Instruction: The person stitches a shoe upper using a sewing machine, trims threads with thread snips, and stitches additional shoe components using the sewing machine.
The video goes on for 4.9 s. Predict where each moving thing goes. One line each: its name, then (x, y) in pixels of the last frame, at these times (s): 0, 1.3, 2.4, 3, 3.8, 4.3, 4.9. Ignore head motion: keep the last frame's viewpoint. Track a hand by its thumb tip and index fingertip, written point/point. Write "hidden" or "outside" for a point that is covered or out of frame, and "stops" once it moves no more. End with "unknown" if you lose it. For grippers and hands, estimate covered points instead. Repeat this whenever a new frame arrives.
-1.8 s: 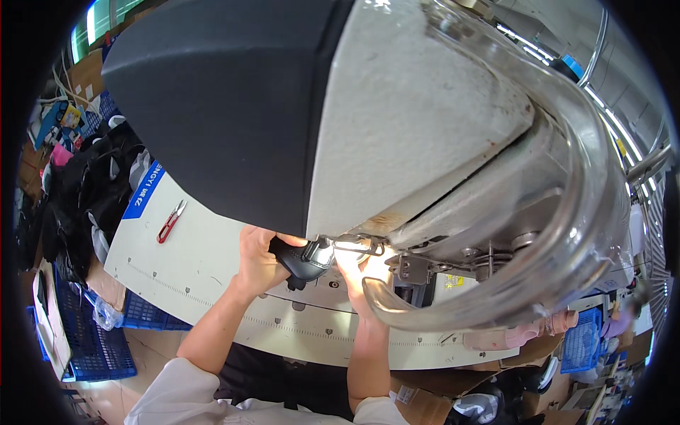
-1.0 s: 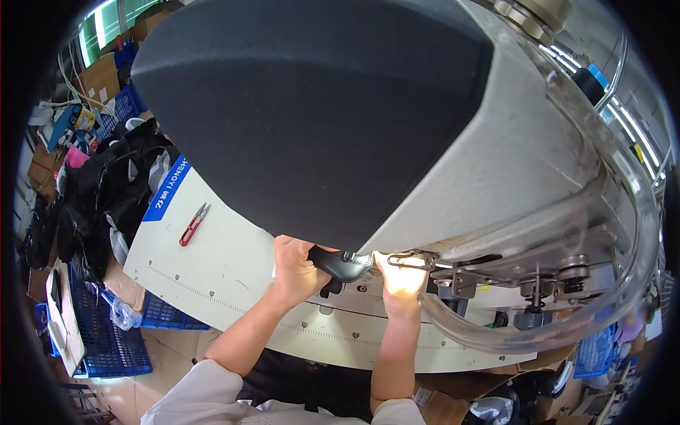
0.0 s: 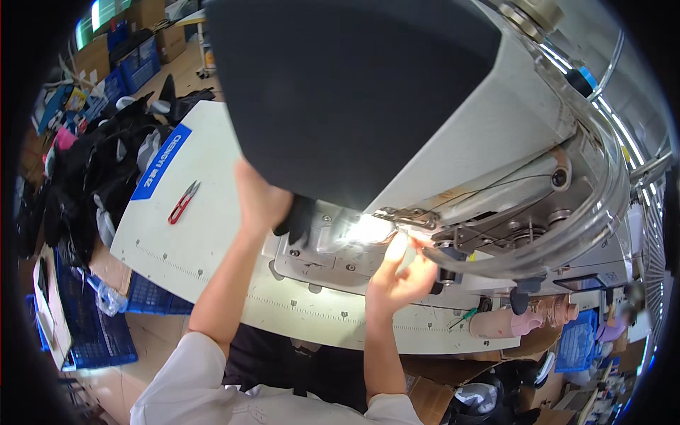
red thread snips: (184, 203) (184, 203) (184, 203) (184, 203) (190, 228) (217, 323) (219, 321)
black shoe upper: (296, 218) (312, 292) (309, 284) (314, 280) (345, 301) stops
right hand: (388, 242)/(399, 240) (346, 268)/(353, 256) (351, 264)/(356, 260) (358, 256)/(361, 249) (312, 346)/(310, 345) stops

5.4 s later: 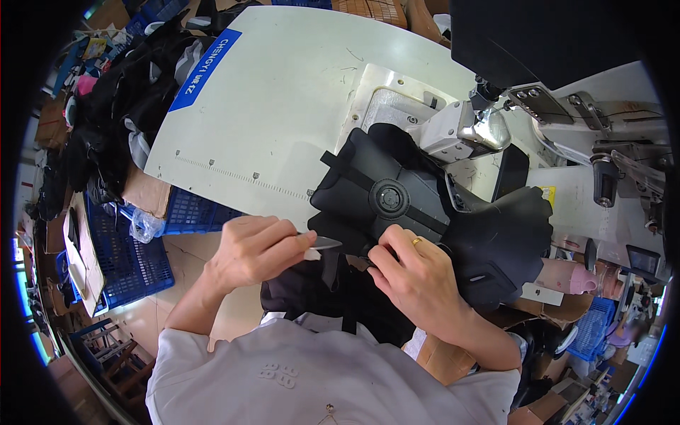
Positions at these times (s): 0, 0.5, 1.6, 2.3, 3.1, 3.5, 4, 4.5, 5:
red thread snips: (310, 243) (299, 229) (316, 233) (329, 152) (343, 153) (343, 152) (350, 159) (378, 208) (363, 184)
black shoe upper: (428, 216) (428, 216) (430, 216) (418, 228) (417, 228) (420, 231) (416, 233) (424, 224) (465, 285)
left hand: (296, 248)/(303, 236) (287, 242)/(292, 225) (308, 249)/(310, 236) (327, 162)/(333, 147) (330, 157)/(335, 149) (331, 155)/(344, 145) (354, 164)/(350, 157) (365, 208)/(368, 188) (354, 184)/(372, 175)
right hand: (386, 262)/(386, 261) (387, 262)/(387, 260) (387, 268)/(390, 264) (389, 289)/(391, 287) (388, 292)/(394, 287) (389, 291)/(394, 287) (388, 292)/(393, 290) (454, 279)/(481, 288) (489, 312)/(508, 306)

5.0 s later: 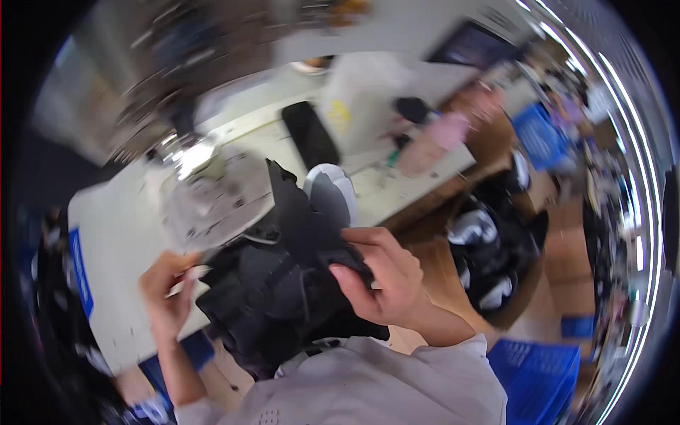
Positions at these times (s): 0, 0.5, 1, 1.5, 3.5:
red thread snips: (191, 266) (113, 240) (119, 251) stops
black shoe upper: (287, 271) (594, 193) hidden hidden hidden
black shoe upper: hidden hidden (86, 353) (84, 367) (222, 251)
left hand: (191, 269)/(191, 255) (130, 273)/(114, 245) (97, 314)/(79, 318) (76, 350)/(74, 359) unknown
right hand: (342, 265)/(350, 245) (608, 198)/(617, 207) unknown

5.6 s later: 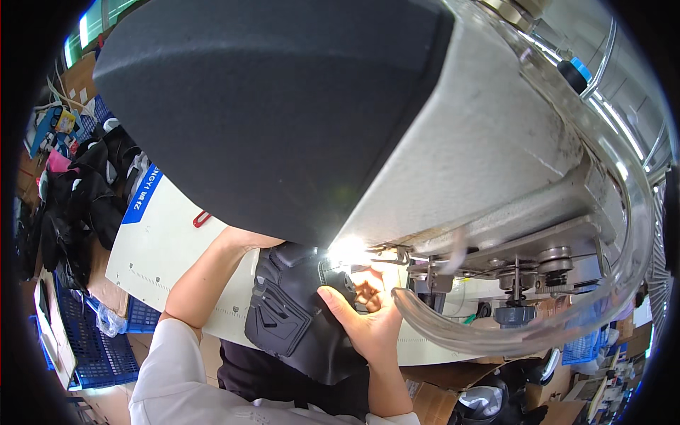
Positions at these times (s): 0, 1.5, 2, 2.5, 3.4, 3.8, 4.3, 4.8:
black shoe upper: (306, 313) (311, 334) (313, 306) (323, 304) (336, 308) (318, 305) (304, 297) (296, 287)
right hand: (328, 297)/(355, 272) (342, 296)/(357, 267) (351, 290)/(358, 278) (363, 285)/(369, 279) (377, 275)/(381, 262) (358, 281)/(365, 282) (341, 285)/(356, 283) (330, 276)/(346, 283)

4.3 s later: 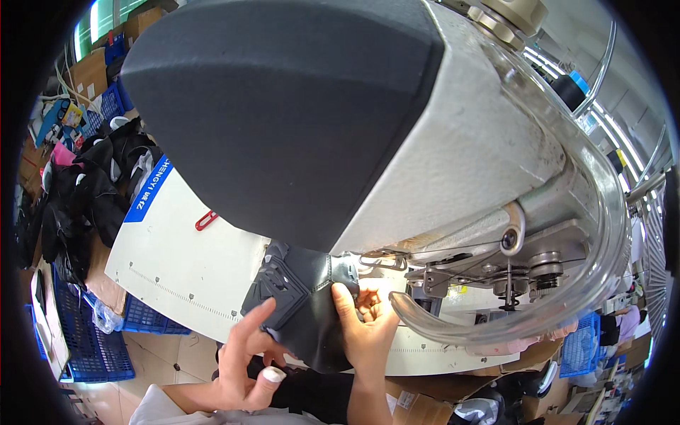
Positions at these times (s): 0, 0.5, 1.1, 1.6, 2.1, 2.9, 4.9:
black shoe upper: (303, 303) (295, 292) (285, 289) (284, 290) (286, 291) (325, 304) (281, 280)
left hand: (279, 366)/(268, 311) (304, 343)/(272, 269) (279, 296)/(273, 248) (274, 280)/(272, 239) (276, 286)/(269, 249) (334, 339)/(304, 292) (278, 234)/(297, 224)
right hand: (339, 293)/(354, 291) (328, 284)/(344, 290) (322, 294)/(351, 274) (319, 288)/(350, 272) (321, 290)/(347, 272) (363, 289)/(365, 275) (325, 283)/(354, 262)

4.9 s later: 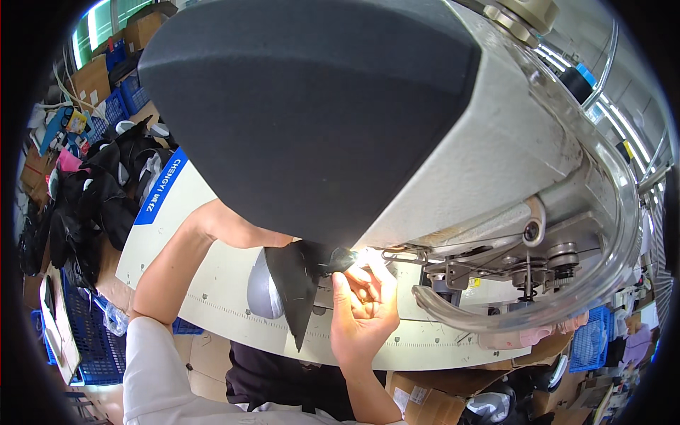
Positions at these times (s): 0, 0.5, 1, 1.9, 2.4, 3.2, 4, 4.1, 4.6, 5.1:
black shoe upper: (295, 278) (288, 267) (301, 280) (322, 288) (327, 308) (325, 311) (326, 291) (316, 285) (324, 308) (327, 309)
right hand: (339, 280)/(368, 259) (324, 287)/(361, 260) (341, 289)/(370, 270) (362, 289)/(361, 281) (346, 288)/(347, 287) (349, 291)/(349, 284) (362, 287)/(359, 283) (360, 281)/(345, 280) (352, 311)/(335, 320) (346, 310)/(338, 325)

